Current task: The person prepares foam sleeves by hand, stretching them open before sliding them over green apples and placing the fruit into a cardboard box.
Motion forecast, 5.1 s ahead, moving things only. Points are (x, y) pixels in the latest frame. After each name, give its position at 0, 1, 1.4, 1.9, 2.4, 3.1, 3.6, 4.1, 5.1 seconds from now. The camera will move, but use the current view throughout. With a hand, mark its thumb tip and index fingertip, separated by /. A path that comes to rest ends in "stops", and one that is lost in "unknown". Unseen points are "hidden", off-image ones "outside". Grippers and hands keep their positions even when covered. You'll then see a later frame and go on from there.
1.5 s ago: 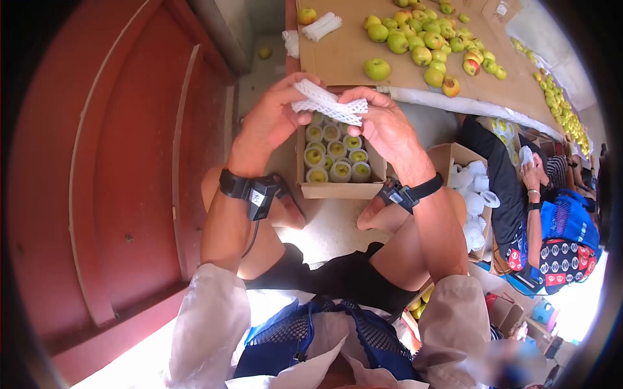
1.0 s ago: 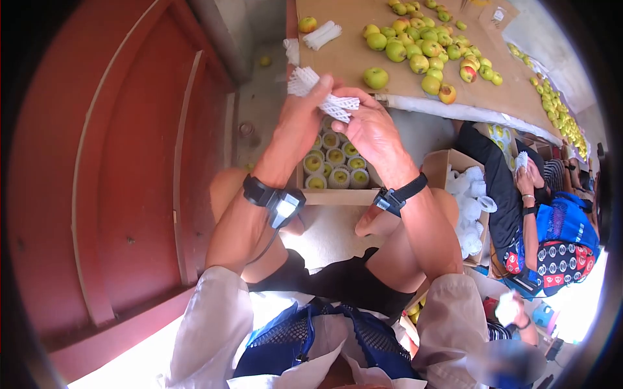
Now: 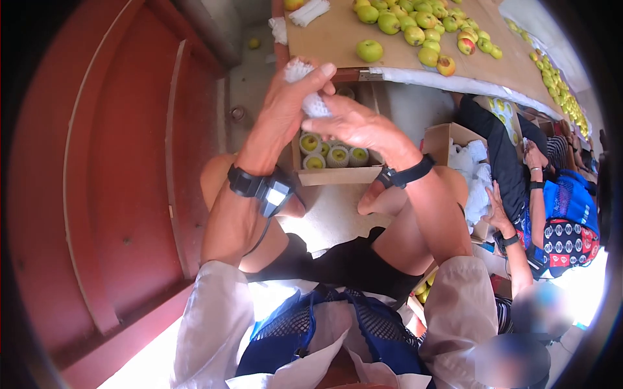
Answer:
bundle of white foam sleeves: (308, 88) (305, 94) (307, 98) (302, 106) (311, 113) (301, 111) (303, 113) (363, 137) (284, 100)
white foam net sleeve: hidden hidden hidden hidden (455, 220) (469, 217) (474, 223) (497, 165) (314, 69)
rolled white foam net sleeve: hidden hidden hidden hidden hidden (481, 218) (482, 228) (507, 163) (362, 67)
left hand: (324, 63)/(321, 75) (346, 87)/(335, 68) (310, 55)/(320, 70) (306, 60)/(309, 80) (320, 71)/(327, 87) (310, 70)/(318, 88) (316, 75)/(323, 91) (401, 140)/(397, 136) (284, 78)/(290, 66)
right hand: (306, 125)/(305, 117) (314, 135)/(316, 134) (325, 147)/(337, 128) (488, 187)/(483, 184) (460, 223)/(467, 211) (475, 225)/(478, 223) (481, 235)/(484, 228) (508, 171)/(511, 160) (361, 79)/(369, 56)

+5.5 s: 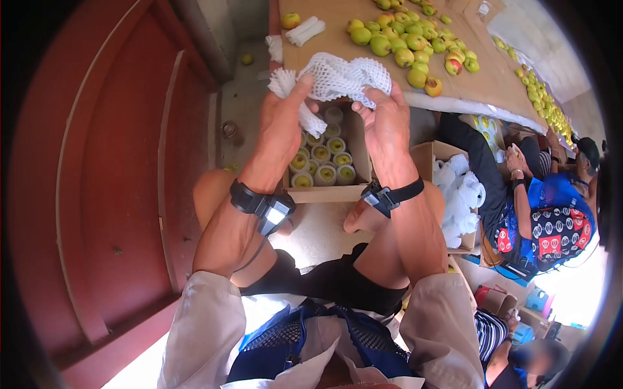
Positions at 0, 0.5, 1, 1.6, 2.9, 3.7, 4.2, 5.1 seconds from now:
bundle of white foam sleeves: (299, 103) (281, 88) (283, 104) (269, 105) (292, 114) (280, 102) stops
white foam net sleeve: (329, 77) (333, 87) (321, 94) (302, 81) (325, 91) (320, 100) (318, 92) (340, 95)
rolled white foam net sleeve: (370, 80) (374, 74) (364, 75) (381, 85) (354, 120) (348, 139) (356, 141) (363, 134)
left hand: (308, 78)/(310, 76) (311, 76)/(300, 71) (296, 81)/(303, 78) (274, 67)/(285, 63) (300, 82)/(306, 81) (300, 85)/(299, 87) (290, 79)/(291, 78) (294, 85)/(288, 83)
right hand: (368, 87)/(372, 73) (373, 81)/(378, 67) (365, 85)/(367, 69) (384, 72)/(386, 66) (351, 87)/(353, 87) (342, 122)/(336, 99) (335, 110)/(336, 109) (349, 97)/(347, 88)

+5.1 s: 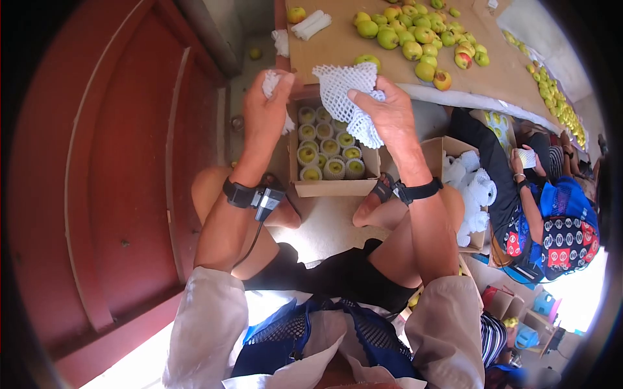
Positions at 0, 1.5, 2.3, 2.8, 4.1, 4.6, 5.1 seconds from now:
bundle of white foam sleeves: (278, 99) (296, 109) (297, 116) (297, 122) (311, 118) (327, 93) hidden
white foam net sleeve: (344, 89) (319, 98) (322, 103) (316, 116) hidden hidden hidden
rolled white foam net sleeve: (367, 129) (345, 133) (354, 140) (352, 149) (338, 166) (342, 165) hidden
left hand: (295, 80)/(290, 78) (308, 86)/(301, 89) (300, 77)/(332, 79) (295, 74)/(323, 75) (328, 94)/(325, 102) (331, 79)/(334, 100) (289, 70)/(303, 97)
right hand: (353, 91)/(351, 82) (335, 106)/(339, 89) (331, 112)/(317, 114) (323, 120)/(315, 121) (307, 153)/(311, 133) (321, 138)/(326, 122) (318, 127)/(324, 111)

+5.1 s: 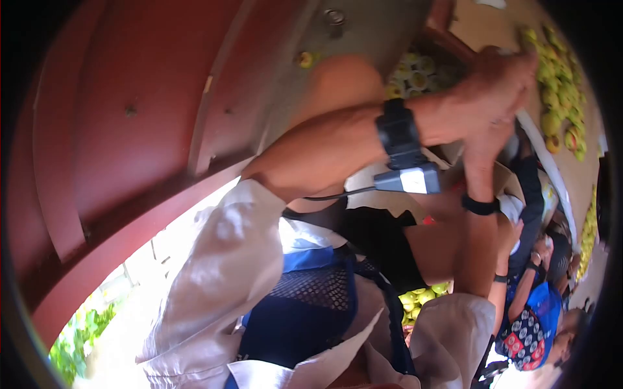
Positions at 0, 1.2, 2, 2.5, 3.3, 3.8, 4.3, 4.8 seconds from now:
bundle of white foam sleeves: hidden (481, 86) (510, 125) (495, 59) (506, 88) (475, 97) (465, 78) (489, 100)
rolled white foam net sleeve: hidden (523, 98) (534, 120) (512, 97) (541, 136) (506, 131) (513, 108) (529, 95)
left hand: (532, 58)/(521, 91) (520, 92)/(508, 77) (519, 136)/(526, 120) (510, 66)/(508, 48) (530, 113)/(526, 100) (521, 113)/(508, 103) (501, 75)/(492, 72) (528, 96)/(512, 88)
right hand: (468, 98)/(482, 90) (537, 114)/(526, 96) (531, 114)/(530, 131) (512, 114)/(525, 114) (553, 130)/(555, 118) (511, 120)/(528, 82) (524, 124)/(530, 97) (531, 124)/(542, 95)

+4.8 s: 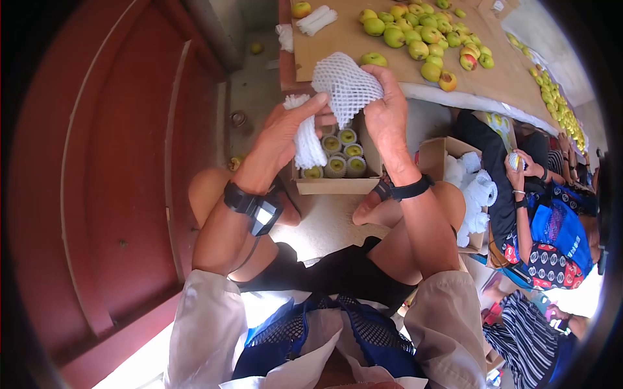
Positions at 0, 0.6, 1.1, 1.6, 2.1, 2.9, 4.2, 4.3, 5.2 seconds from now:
bundle of white foam sleeves: (306, 131) (284, 112) (294, 110) (302, 111) (295, 121) (312, 123) (354, 184) (358, 190) (419, 305)
rolled white foam net sleeve: (346, 87) (320, 102) (329, 109) (328, 109) (319, 103) (331, 107) hidden hidden hidden
left hand: (326, 97)/(326, 98) (308, 99)/(295, 91) (320, 110)/(302, 97) (321, 107)/(305, 98) (306, 92)/(297, 90) (321, 94)/(327, 85) (337, 211)/(300, 150) (339, 217)/(351, 172) (409, 286)/(418, 284)
right hand: (375, 102)/(364, 71) (354, 94)/(349, 85) (340, 99)/(351, 91) (337, 115)/(338, 97) (330, 115)/(339, 96) (332, 119)/(339, 105) (349, 219)/(357, 218) (349, 221)/(360, 221) (407, 334)/(407, 320)

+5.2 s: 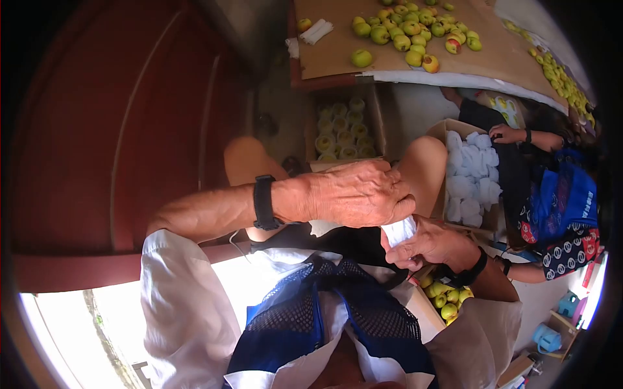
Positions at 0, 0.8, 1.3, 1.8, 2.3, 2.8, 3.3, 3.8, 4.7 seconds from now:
bundle of white foam sleeves: (398, 228) (412, 192) (354, 311) (265, 299) (238, 157) (301, 114) (307, 71) (304, 20) (318, 25)
left hand: (385, 208)/(390, 200) (402, 239)/(392, 224) (344, 370)/(375, 355) (261, 357)/(307, 365) (220, 191)/(257, 213) (303, 135)/(285, 118) (302, 88)/(295, 64) (300, 27)/(292, 17) (323, 36)/(313, 19)
right hand: (388, 257)/(391, 251) (422, 181)/(429, 178) (361, 254)/(304, 243) (259, 241)/(233, 244) (242, 134)/(229, 120) (323, 105)/(312, 100) (326, 69)/(318, 61) (332, 76)/(338, 60) (331, 102)/(331, 93)

